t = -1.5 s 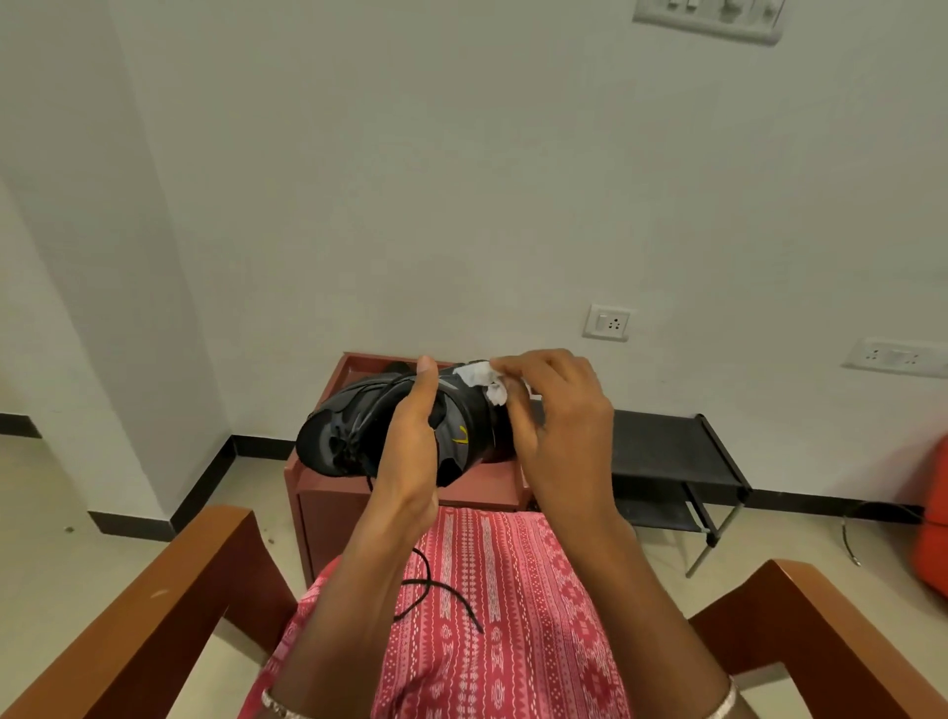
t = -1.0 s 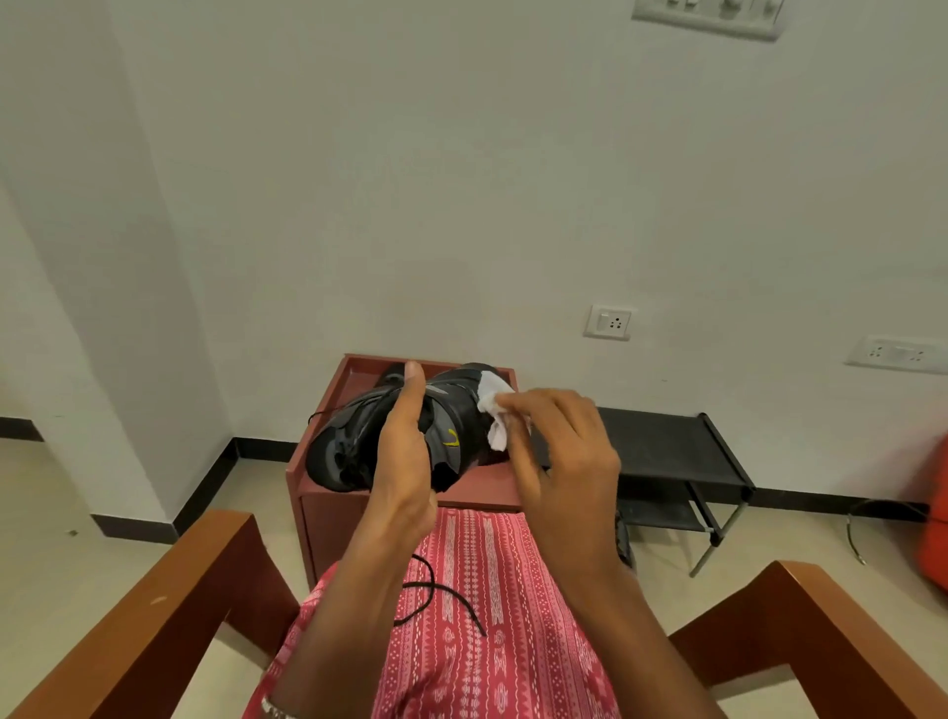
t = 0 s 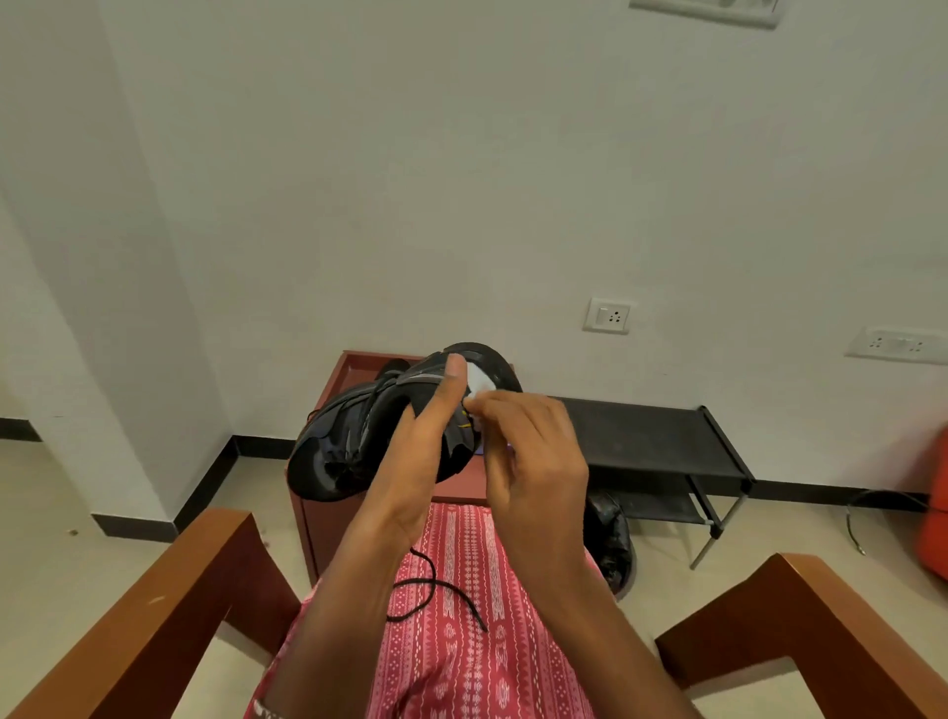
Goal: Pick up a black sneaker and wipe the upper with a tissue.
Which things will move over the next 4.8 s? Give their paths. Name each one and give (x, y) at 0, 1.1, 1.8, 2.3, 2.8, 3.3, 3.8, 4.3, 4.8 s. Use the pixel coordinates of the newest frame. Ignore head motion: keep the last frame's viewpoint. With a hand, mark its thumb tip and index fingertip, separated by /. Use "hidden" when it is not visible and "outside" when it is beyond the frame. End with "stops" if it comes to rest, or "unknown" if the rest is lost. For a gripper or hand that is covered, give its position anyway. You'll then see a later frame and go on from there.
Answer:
black sneaker: (397, 415) (390, 437) (439, 434) (454, 433) (461, 420) (457, 422) (462, 442) (461, 433) (451, 424)
crumpled white tissue: (478, 383) (492, 396) (457, 383) (453, 386) (447, 413) (434, 400) (465, 390) (479, 386) (470, 364)
left hand: (463, 357)/(493, 374) (477, 367)/(504, 377) (399, 350)/(488, 365) (423, 351)/(505, 370) (381, 342)/(491, 365) (386, 333)/(498, 359) (447, 359)/(489, 362) (413, 341)/(486, 347) (418, 340)/(479, 341)
right hand: (489, 428)/(480, 402) (502, 380)/(491, 357) (478, 388)/(461, 368) (471, 376)/(447, 363) (473, 413)/(448, 395) (463, 401)/(438, 381) (491, 387)/(473, 357) (499, 381)/(491, 362) (485, 362)/(480, 346)

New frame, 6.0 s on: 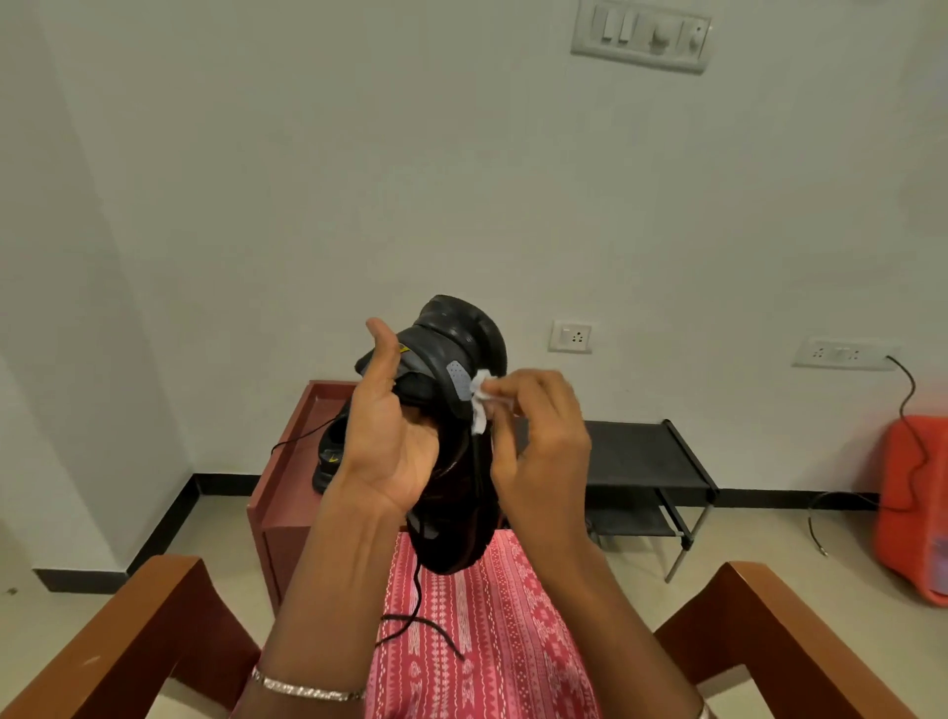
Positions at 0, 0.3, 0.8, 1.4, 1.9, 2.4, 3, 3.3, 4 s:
black sneaker: (452, 433) (469, 437) (453, 452) (450, 468) (452, 477) (448, 472) (443, 464) (432, 466) (435, 459)
crumpled white tissue: (480, 397) (498, 355) (480, 407) (480, 437) (473, 418) (434, 380) (427, 385) (422, 404) (409, 456)
left hand: (377, 319)/(453, 329) (392, 320)/(465, 328) (360, 345)/(440, 349) (357, 359)/(429, 362) (357, 364)/(435, 367) (363, 365)/(441, 357) (353, 361)/(436, 356) (341, 360)/(429, 358) (352, 368)/(438, 379)
right hand: (497, 401)/(489, 388) (518, 343)/(503, 331) (503, 402)/(489, 382) (502, 444)/(491, 424) (500, 432)/(491, 411) (460, 379)/(449, 361) (460, 382)/(444, 369) (460, 424)/(437, 404) (459, 471)/(430, 448)

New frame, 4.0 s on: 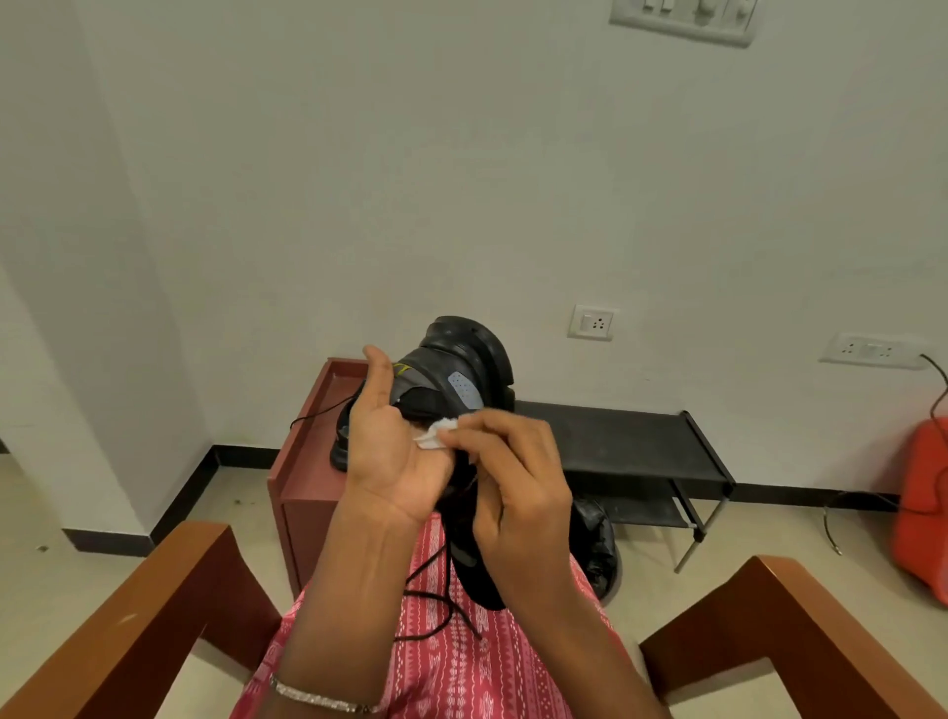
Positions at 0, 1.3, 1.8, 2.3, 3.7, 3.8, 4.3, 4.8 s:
crumpled white tissue: (437, 433) (458, 425) (477, 431) (461, 401) (495, 426) (496, 421) (486, 417) (463, 366)
left hand: (382, 342)/(467, 358) (340, 346)/(416, 334) (344, 342)/(412, 329) (350, 341)/(427, 335) (346, 344)/(417, 331) (352, 345)/(422, 332) (345, 347)/(416, 335) (348, 344)/(424, 332)
right hand: (487, 451)/(459, 426) (494, 430)/(471, 412) (504, 447)/(488, 417) (495, 419)/(480, 390) (509, 443)/(498, 429) (510, 434)/(501, 423) (505, 434)/(495, 423) (484, 386)/(473, 375)

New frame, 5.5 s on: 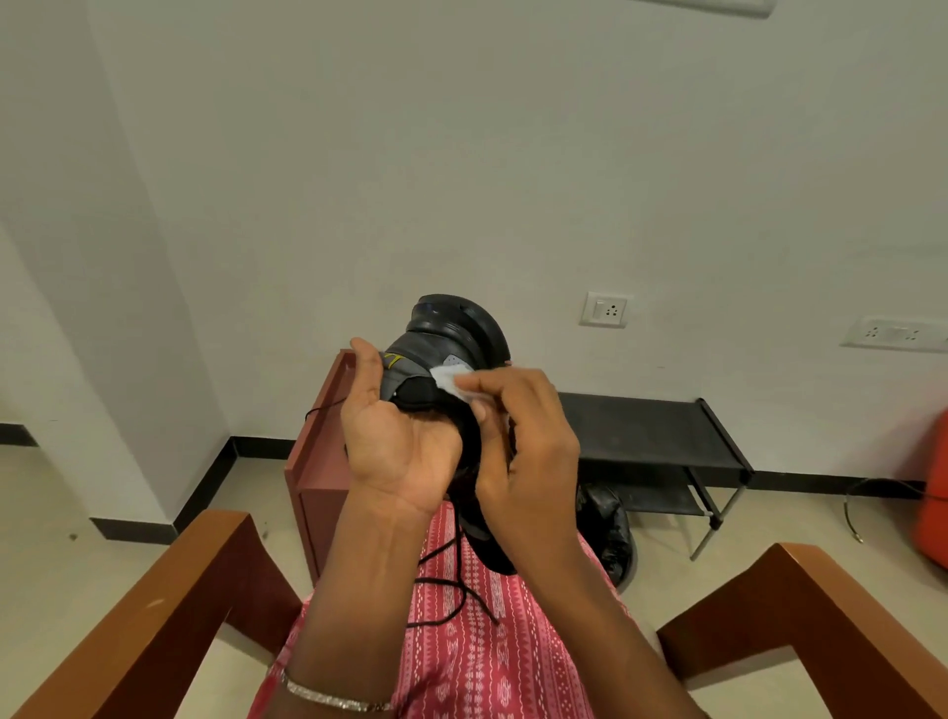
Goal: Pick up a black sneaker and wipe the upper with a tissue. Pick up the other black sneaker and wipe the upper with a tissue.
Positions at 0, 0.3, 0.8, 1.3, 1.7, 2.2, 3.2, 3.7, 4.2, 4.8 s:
black sneaker: (467, 427) (464, 427) (445, 418) (444, 437) (446, 418) (469, 332) (432, 409) (435, 420) stops
crumpled white tissue: (453, 378) (480, 406) (475, 437) (474, 398) (500, 428) (570, 407) (496, 417) (475, 416) (464, 410) (465, 415)
left hand: (367, 333)/(450, 326) (363, 337)/(436, 321) (341, 351)/(406, 331) (346, 362)/(408, 346) (355, 339)/(405, 326) (504, 277)/(498, 290) (436, 448)/(433, 433) (437, 458)/(442, 437) (377, 379)/(380, 392) (387, 361)/(395, 387)
right hand: (486, 401)/(470, 384) (500, 429)/(485, 412) (480, 477)/(463, 460) (489, 428)/(473, 414) (518, 446)/(501, 434) (580, 414)/(574, 402) (508, 417)/(503, 407) (486, 414)/(482, 407) (471, 417)/(470, 401) (474, 420)/(472, 407)

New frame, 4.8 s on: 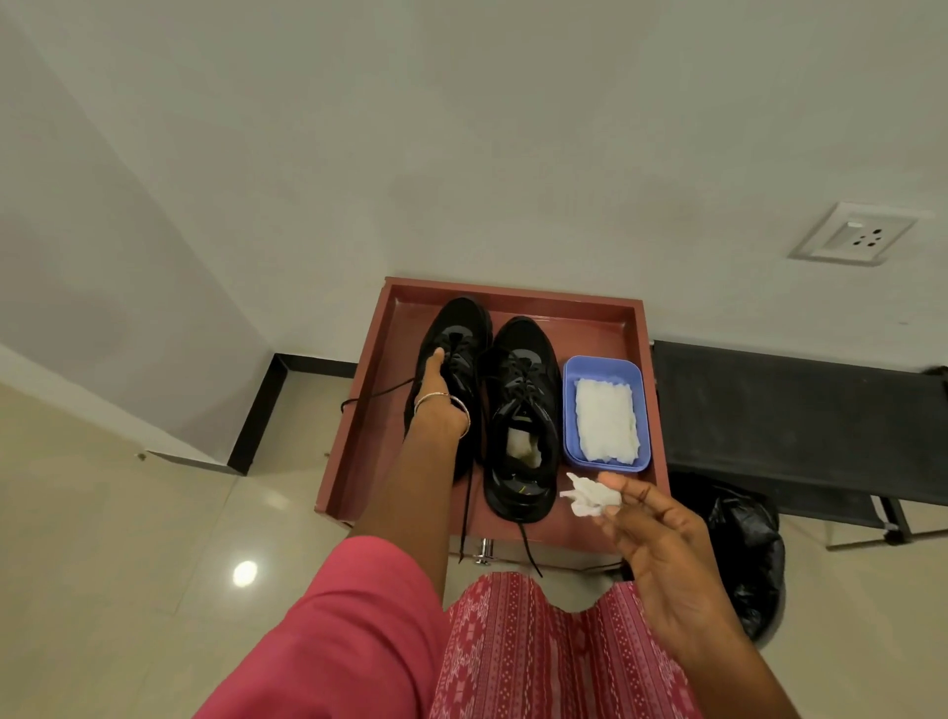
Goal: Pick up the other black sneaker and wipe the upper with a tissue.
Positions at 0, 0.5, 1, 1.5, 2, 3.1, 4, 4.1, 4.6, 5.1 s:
black sneaker: (452, 378) (438, 380) (457, 356) (528, 311) (549, 296) (545, 303) (576, 312) (569, 312) (541, 310) (539, 315)
crumpled white tissue: (590, 495) (584, 475) (597, 530) (886, 703) outside outside outside outside outside outside
left hand: (455, 341)/(466, 373) (433, 367)/(448, 374) (444, 430)/(469, 410) (629, 604)/(631, 496) (664, 710)/outside outside outside outside (625, 703)/outside (671, 696)/outside
right hand: (606, 513)/(603, 480) (607, 490)/(607, 464) (637, 560)/(628, 509) outside unknown

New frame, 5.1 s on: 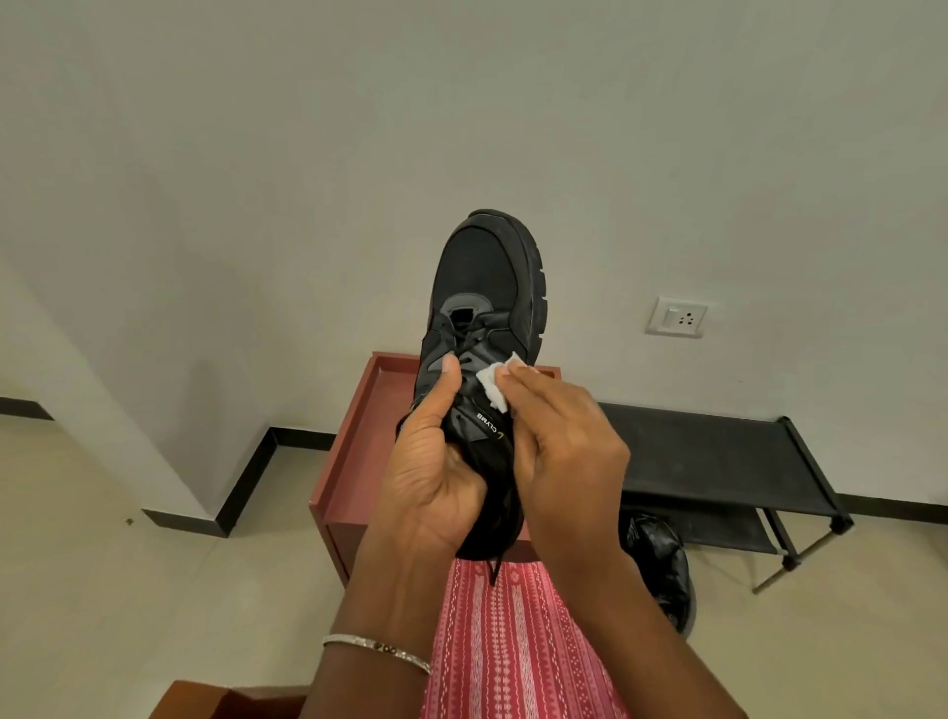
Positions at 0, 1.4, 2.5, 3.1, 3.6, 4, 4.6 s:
black sneaker: (480, 368) (488, 381) (473, 380) (489, 386) (472, 384) (462, 380) (451, 382)
crumpled white tissue: (498, 381) (492, 396) (470, 405) (496, 364) (465, 419) (445, 448) (476, 440)
left hand: (461, 364)/(512, 373) (462, 369)/(531, 385) (444, 362)/(509, 377) (459, 368)/(523, 382) (429, 359)/(500, 370) (415, 357)/(479, 365) (407, 359)/(475, 359)
right hand: (519, 396)/(510, 368) (502, 421)/(506, 385) (491, 431)/(472, 395) (525, 386)/(515, 366) (512, 430)/(483, 418) (470, 479)/(447, 444) (506, 462)/(489, 431)

